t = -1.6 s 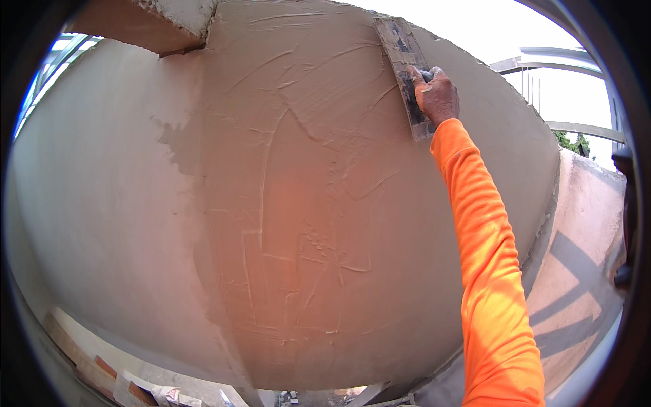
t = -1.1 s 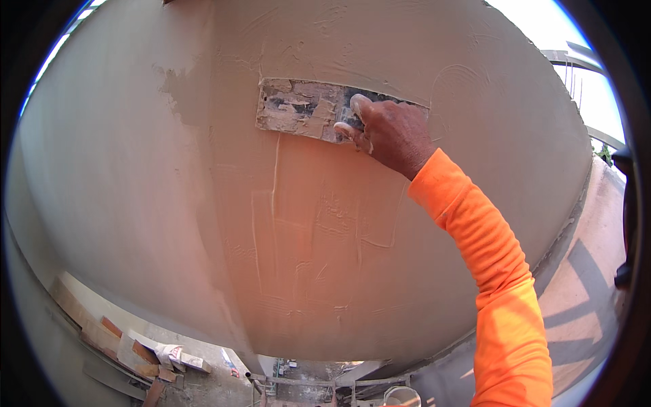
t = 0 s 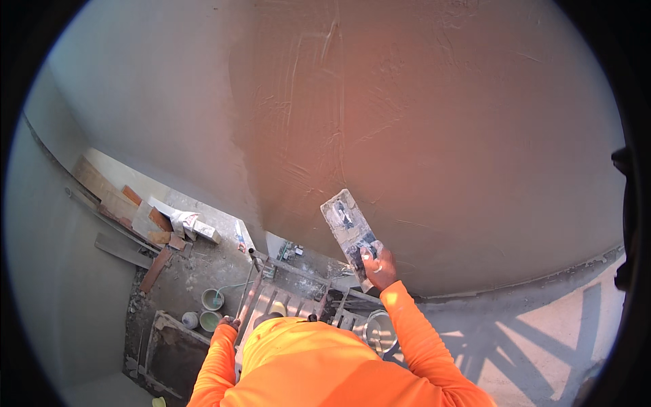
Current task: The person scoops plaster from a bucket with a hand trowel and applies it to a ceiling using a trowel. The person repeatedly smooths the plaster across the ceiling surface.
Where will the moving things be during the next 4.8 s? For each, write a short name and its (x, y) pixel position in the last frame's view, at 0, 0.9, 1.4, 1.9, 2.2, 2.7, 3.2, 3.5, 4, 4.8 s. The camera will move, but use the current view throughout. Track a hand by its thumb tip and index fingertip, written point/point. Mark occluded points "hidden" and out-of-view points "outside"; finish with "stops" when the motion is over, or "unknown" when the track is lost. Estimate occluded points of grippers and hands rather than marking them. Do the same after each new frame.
rectangular steel finishing trowel: (354, 234) (324, 182) (363, 102) (402, 152) (349, 204) (348, 222) (368, 221) (376, 203) (486, 147) (356, 309)
left hand: (239, 319)/(235, 319) (227, 335)/(226, 339) (224, 310)/(225, 313) (238, 328)/(235, 331) (234, 323)/(234, 326) (235, 311)/(230, 312) (234, 321)/(231, 320) (231, 332)/(225, 327) (241, 309)/(236, 307) (352, 306)/(352, 317)
right hand: (363, 253)/(369, 252) (316, 203)/(325, 198) (351, 135)/(360, 135) (392, 187)/(394, 187) (347, 222)/(354, 219) (351, 239)/(350, 226) (365, 239)/(369, 234) (369, 222)/(374, 219) (471, 174)/(469, 178) (353, 326)/(358, 320)

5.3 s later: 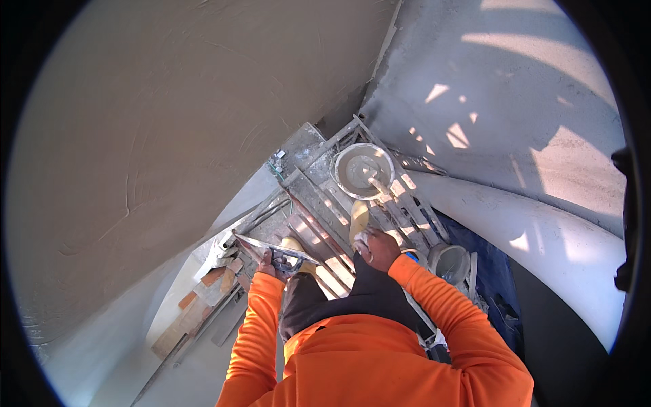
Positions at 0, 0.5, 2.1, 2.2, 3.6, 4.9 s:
rectangular steel finishing trowel: (279, 252) (322, 226) (347, 202) (346, 202) (325, 159) (364, 181)
wooden-handled scooping trowel: (376, 184) (374, 172) (371, 186) (372, 184) (361, 178) (400, 191)
plaster bucket: (363, 171) (363, 171) (363, 171) (363, 171) (367, 170) (386, 193)
left hand: (266, 249)/(273, 250) (312, 225)/(317, 230) (350, 204)/(356, 197) (350, 204)/(356, 197) (330, 160)/(335, 157) (365, 181)/(371, 175)
right hand: (360, 249)/(364, 242) (376, 189)/(380, 186) (374, 209)/(379, 202) (375, 208)/(380, 202) (370, 185)/(371, 185) (398, 200)/(403, 198)

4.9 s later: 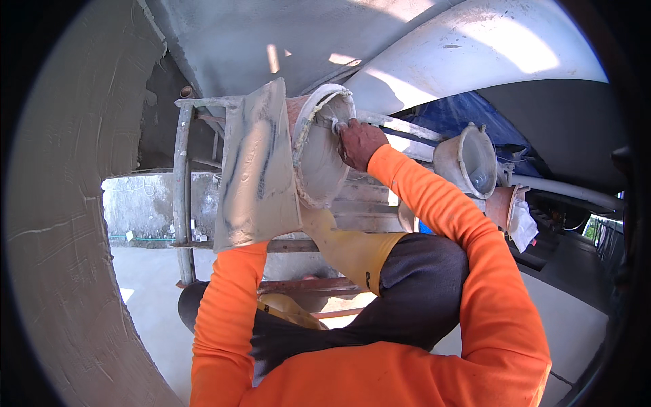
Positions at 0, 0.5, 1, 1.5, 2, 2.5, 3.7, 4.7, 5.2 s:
rectangular steel finishing trowel: (256, 168) (285, 143) (193, 168) (192, 164) (220, 152) (186, 218) (208, 184) (179, 359) (163, 357)
wooden-handled scooping trowel: (334, 126) (332, 153) (285, 138) (252, 133) (237, 134) (268, 117) (251, 105) (215, 258) hidden
plaster bucket: (320, 146) (357, 128) (177, 313) stops
left hand: (256, 166)/(260, 144) (277, 143)/(290, 118) (180, 174)/(188, 150) (194, 170)/(196, 152) (208, 151)/(219, 131) (204, 224)/(193, 205) (212, 158)/(187, 134) (184, 365)/(172, 358) (162, 355)/(159, 353)
right hand: (345, 144)/(347, 133) (347, 162)/(354, 158) (323, 143)/(321, 147) (333, 172)/(312, 154) (330, 190)/(301, 150) (297, 120)/(297, 116) (284, 132)/(274, 117) (218, 252)/(199, 243) (244, 240)/(231, 217)

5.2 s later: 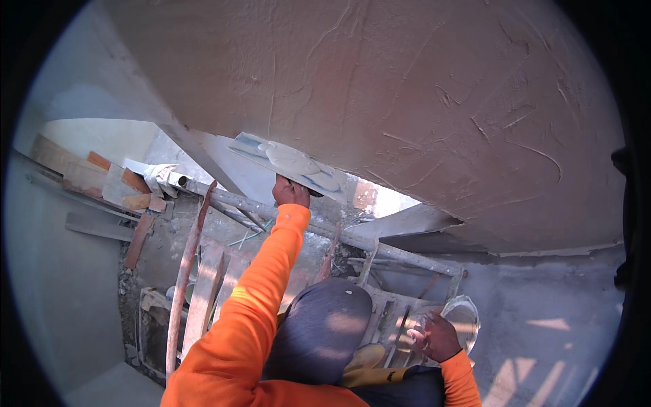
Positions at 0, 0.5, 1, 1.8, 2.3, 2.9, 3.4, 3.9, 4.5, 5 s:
rectangular steel finishing trowel: (290, 166) (371, 82) (332, 192) (327, 160) (293, 65) (454, 18) (269, 148) (291, 136) (456, 151) (307, 171)
left hand: (295, 168)/(295, 163) (388, 123)/(372, 124) (339, 201)/(342, 204) (391, 316)/(381, 308) (387, 321)/(380, 306) (378, 334)/(375, 318) (354, 340)/(355, 331) (357, 339)/(353, 334) (371, 345)/(373, 328) (370, 340)/(374, 322)
right hand: (410, 335)/(420, 325) (397, 221)/(418, 193) (346, 233)/(351, 219) (339, 188)/(337, 180) (297, 121)/(310, 103) (414, 129)/(415, 114) (263, 180)/(274, 171) (281, 175)/(293, 171) (413, 197)/(417, 192) (309, 196)/(319, 191)

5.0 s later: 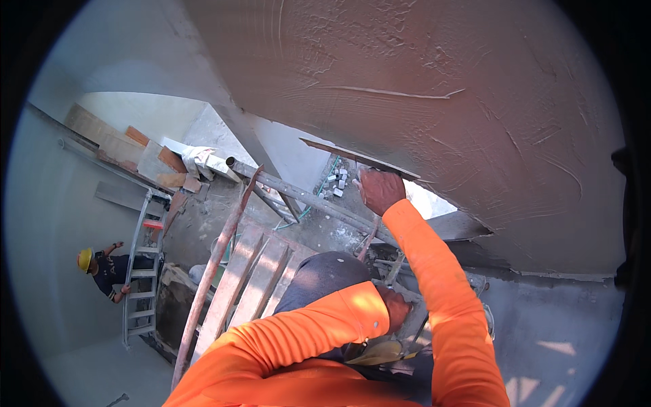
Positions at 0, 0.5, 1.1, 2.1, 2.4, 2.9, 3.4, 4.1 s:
rectangular steel finishing trowel: (359, 160) (352, 98) outside (459, 243) (467, 247) (457, 267) (470, 271) (489, 327)
wooden-handled scooping trowel: (477, 354) (477, 354) (477, 354) (477, 354) (477, 354) (458, 336) (464, 320) (458, 352)
plaster bucket: (487, 322) (487, 322) (487, 322) (487, 322) (487, 322) (487, 322) (498, 336) (496, 360)
left hand: (396, 323)/(401, 306) (393, 326)/(399, 309) (385, 331)/(395, 314) (458, 264)/(458, 266) (457, 258)/(461, 257) (452, 263)/(457, 261) (464, 276)/(465, 282) (491, 317)/(492, 320)
right hand: (358, 182)/(368, 180) (345, 132)/(360, 127) (477, 13)/(491, 25) (453, 278)/(461, 266) (457, 292)/(465, 275) (461, 342)/(465, 340) (455, 329)/(460, 326) (448, 363)/(450, 364)

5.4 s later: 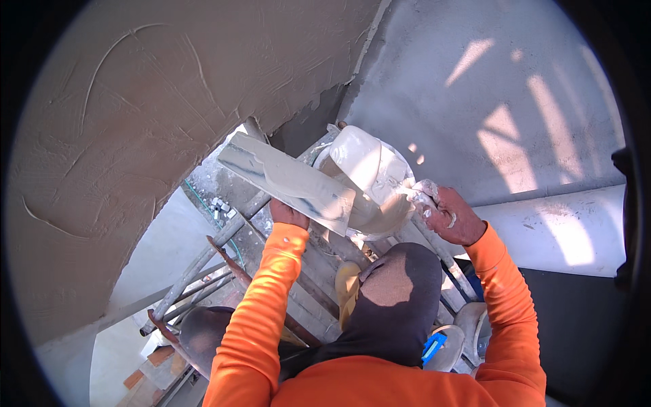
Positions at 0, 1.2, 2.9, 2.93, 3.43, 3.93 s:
rectangular steel finishing trowel: (288, 183) (143, 251) hidden hidden (72, 293) (76, 255)
wooden-handled scooping trowel: (387, 175) (380, 189) hidden hidden hidden hidden
left hand: (293, 187)/(293, 174) (158, 258)/(151, 242) unknown
right hand: (417, 210)/(411, 201) (390, 187)/(393, 175) unknown

